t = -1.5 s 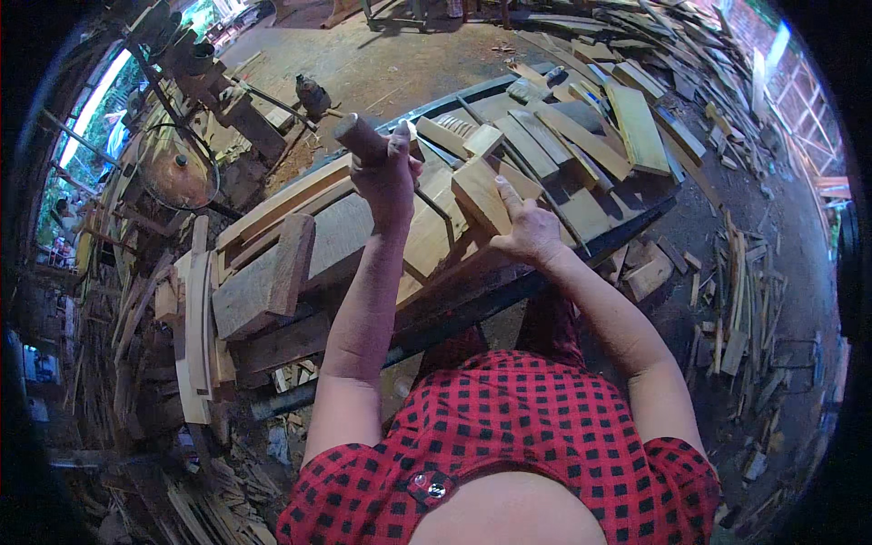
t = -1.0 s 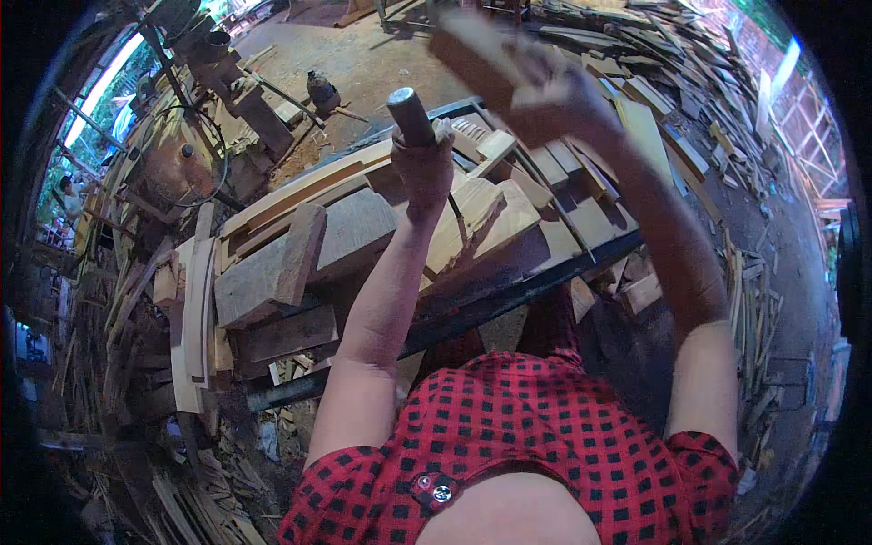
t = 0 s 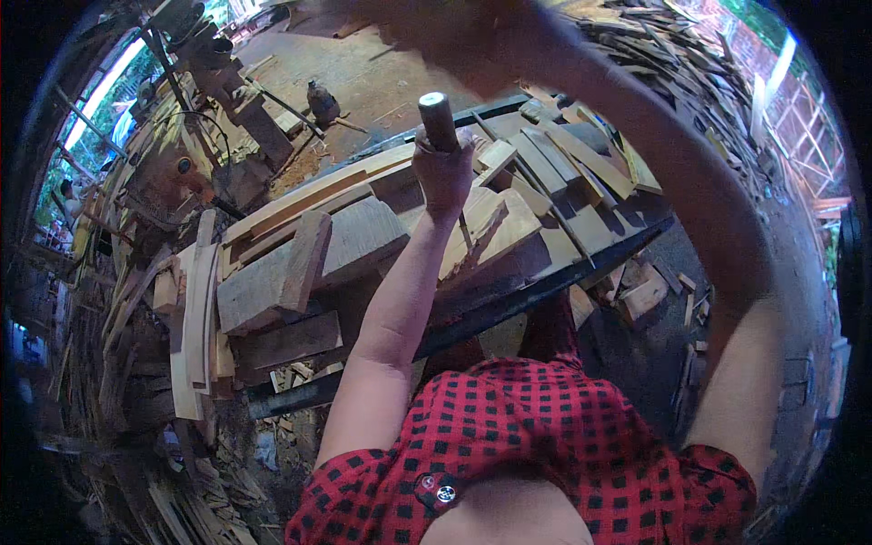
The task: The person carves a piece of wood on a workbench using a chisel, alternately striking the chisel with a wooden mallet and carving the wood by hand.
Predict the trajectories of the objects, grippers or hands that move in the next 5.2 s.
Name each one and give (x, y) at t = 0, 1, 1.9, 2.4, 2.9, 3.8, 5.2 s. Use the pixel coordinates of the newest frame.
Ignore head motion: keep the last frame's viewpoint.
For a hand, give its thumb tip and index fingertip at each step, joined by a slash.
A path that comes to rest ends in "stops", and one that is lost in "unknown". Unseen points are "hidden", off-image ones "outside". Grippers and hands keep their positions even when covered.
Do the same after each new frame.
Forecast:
wooden-handled chisel: (443, 139) (447, 154) (489, 158) (540, 252) (549, 282) (544, 315) (545, 304)
wooden block mallet: (381, 16) (550, 158) (558, 173) stops
pale carved wood piece: (473, 229) (473, 229) (461, 229) (461, 224) (472, 224) (558, 264) (492, 237)
left hand: (466, 136)/(445, 131) (474, 144)/(447, 136) (462, 267)/(437, 232) (465, 264)/(442, 232) (470, 256)/(455, 222) (528, 299)/(526, 255) (480, 269)/(472, 236)
right hand: (468, 112)/(432, 56) (543, 184)/(560, 147) (478, 120)/(498, 122) (572, 263)/(569, 267) (557, 315)/(552, 313) (535, 337)/(536, 336) (534, 342)/(540, 337)

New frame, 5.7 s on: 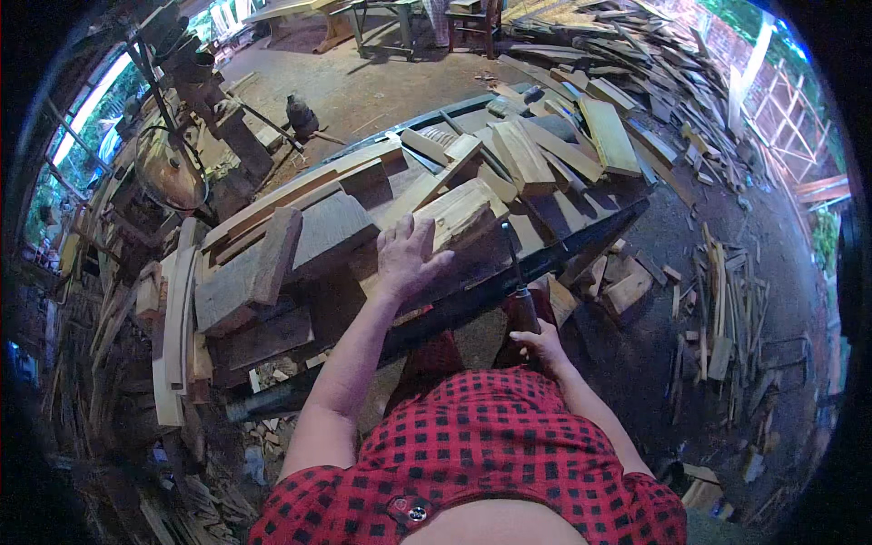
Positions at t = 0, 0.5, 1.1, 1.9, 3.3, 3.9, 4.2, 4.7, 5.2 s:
wooden-handled chisel: (525, 296) (540, 285) (504, 205) (470, 167) (467, 161) (460, 151) (463, 134) (477, 141) (481, 143)
wooden block mallet: (525, 158) (525, 158) (525, 158) (525, 158) (525, 158) (525, 158) (525, 158) (527, 158) (515, 94)
pale carved wood piece: (450, 222) (438, 220) (426, 223) (425, 221) (431, 223) stops
left hand: (446, 254)/(431, 219) (440, 256)/(418, 219) (444, 261)/(420, 223) (442, 261)/(422, 227) (441, 266)/(424, 225) (465, 174)/(429, 126) (482, 159)/(480, 132) (495, 164)/(487, 145) (493, 170)/(492, 143)
right hand: (514, 334)/(520, 329) (539, 330)/(543, 315) (551, 199)/(549, 183) (485, 125)/(500, 117) (474, 115)/(492, 110) (450, 114)/(475, 101) (499, 87)/(485, 103) (518, 176)/(540, 161) (576, 114)/(561, 92)

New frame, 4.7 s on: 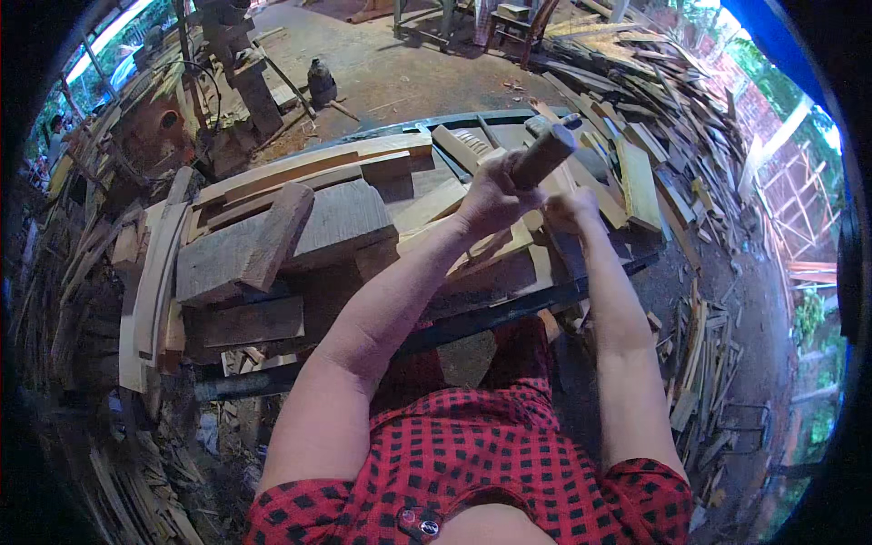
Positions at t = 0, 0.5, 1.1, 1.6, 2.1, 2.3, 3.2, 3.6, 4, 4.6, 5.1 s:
wooden-handled chisel: (529, 166) (530, 169) (524, 175) (521, 179) (508, 188) (507, 176) (538, 269) (524, 275) (553, 223) (504, 172) (477, 169)
wooden block mallet: (559, 188) (595, 138) (609, 123) (576, 210) stops
pale carved wood piece: (477, 245) (477, 245) (477, 245) (477, 245) (474, 241) (464, 240) (459, 238) (463, 236) (472, 243) stops
left hand: (541, 195)/(538, 173) (536, 200)/(541, 172) (535, 205)/(540, 175) (535, 210)/(536, 181) (465, 251)/(459, 213) (456, 273)/(446, 230) (457, 270)/(457, 236) (454, 270)/(441, 227) (444, 281)/(440, 223) stops
right hand: (544, 204)/(567, 192) (639, 173)/(627, 143) (625, 174)/(617, 150) (567, 183)/(580, 164) (511, 156)/(533, 154) (509, 144)/(528, 138) (585, 276)/(588, 282) (571, 290)/(572, 289) (613, 202)/(617, 189) (530, 127)/(519, 108) (481, 125)/(467, 108)

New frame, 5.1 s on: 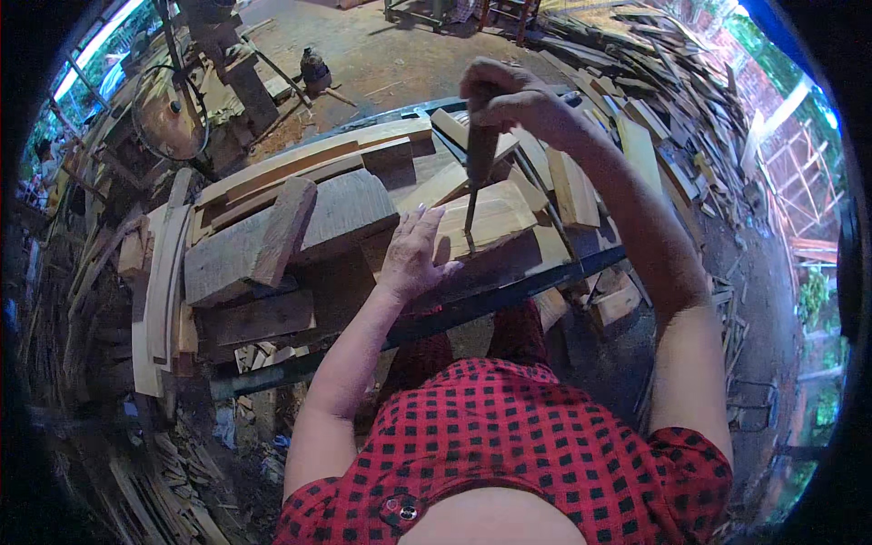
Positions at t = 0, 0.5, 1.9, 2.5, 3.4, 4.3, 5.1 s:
wooden-handled chisel: (480, 157) (475, 141) (487, 145) (484, 149) (532, 184) (542, 272) (529, 287)
wooden block mallet: (574, 188) (574, 188) outside (561, 154) (571, 182) stops
left hand: (455, 264)/(439, 209) (518, 137)/(497, 113) (512, 153)/(506, 133) (515, 156)/(501, 142) (449, 268)/(445, 224) (457, 266)/(459, 220) (457, 265)/(448, 215)
right hand: (481, 113)/(466, 96) (468, 118)/(452, 90) (617, 49)/outside (565, 184)/(585, 170) (547, 158)/(559, 157) (552, 319)/(546, 309) (540, 334)/(540, 314)

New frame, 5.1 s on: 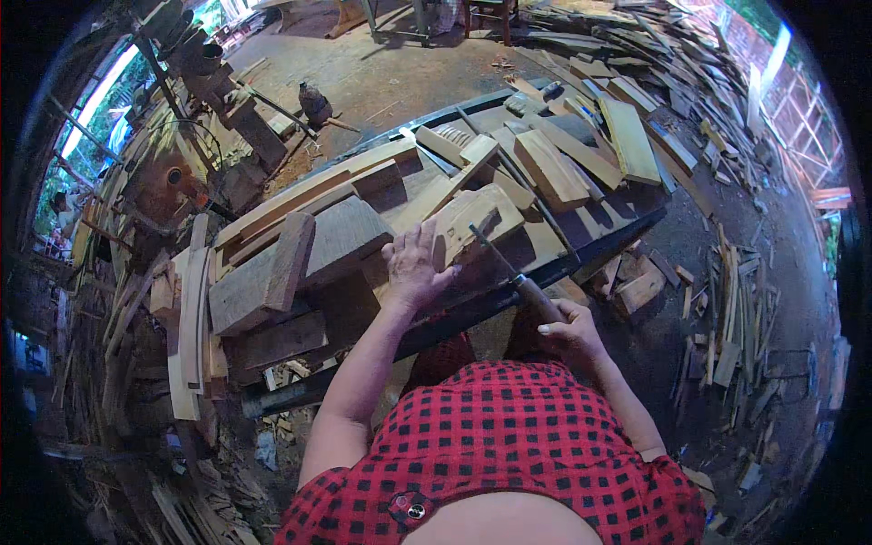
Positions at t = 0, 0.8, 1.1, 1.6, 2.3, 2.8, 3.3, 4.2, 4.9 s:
wooden-handled chisel: (525, 285) (511, 212) (507, 211) (476, 196) (437, 186) (434, 184) (432, 185) (430, 172) (471, 159)
pale carved wood piece: (456, 229) (439, 223) (439, 222) (439, 227) (333, 266) stops
left hand: (455, 273)/(439, 227) (459, 266)/(425, 232) (460, 266)/(425, 230) (461, 268)/(426, 234) outside outside/(705, 529) outside/(691, 517) (475, 153)/(457, 131) (491, 165)/(474, 145)
right hand: (540, 329)/(540, 310) (546, 209)/(552, 188) (543, 208)/(548, 188) (490, 183)/(512, 172) (432, 152)/(442, 138) (432, 143)/(443, 138) (426, 155)/(442, 139) (402, 135)/(424, 123) (556, 189)/(579, 152)

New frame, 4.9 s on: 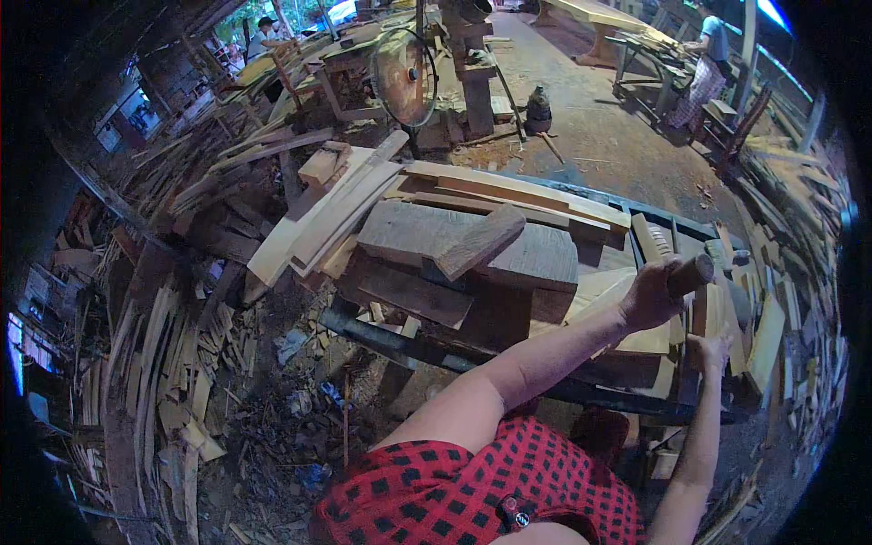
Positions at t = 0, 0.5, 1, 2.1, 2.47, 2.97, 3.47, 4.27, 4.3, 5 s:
wooden-handled chisel: (676, 281) (678, 284) (686, 289) (662, 292) (670, 281) (657, 269) (670, 277) (677, 333) (677, 336) (637, 367)
wooden block mallet: (708, 319) (821, 268) hidden (719, 279) (747, 263) (718, 304) (721, 307) (728, 318) stops
pale carved wood piece: (599, 302) (599, 302) (599, 302) (599, 302) (599, 302) (599, 302) (599, 302) (630, 309) stops
left hand: (685, 297)/(685, 272) (686, 297)/(690, 272) (687, 305)/(692, 278) (682, 302)/(688, 287) (682, 299)/(690, 279) (676, 293)/(672, 270) (673, 297)/(672, 279) (594, 350)/(595, 299) (595, 350)/(596, 299) (598, 343)/(595, 296)
right hand: (694, 341)/(728, 324) (775, 320)/(804, 283) (740, 330)/(765, 270) (721, 338)/(744, 269) (727, 333)/(755, 255) (701, 326)/(734, 307) (674, 273)/(691, 227) (695, 345)/(697, 341) (696, 348)/(698, 344) (648, 401)/(653, 395)

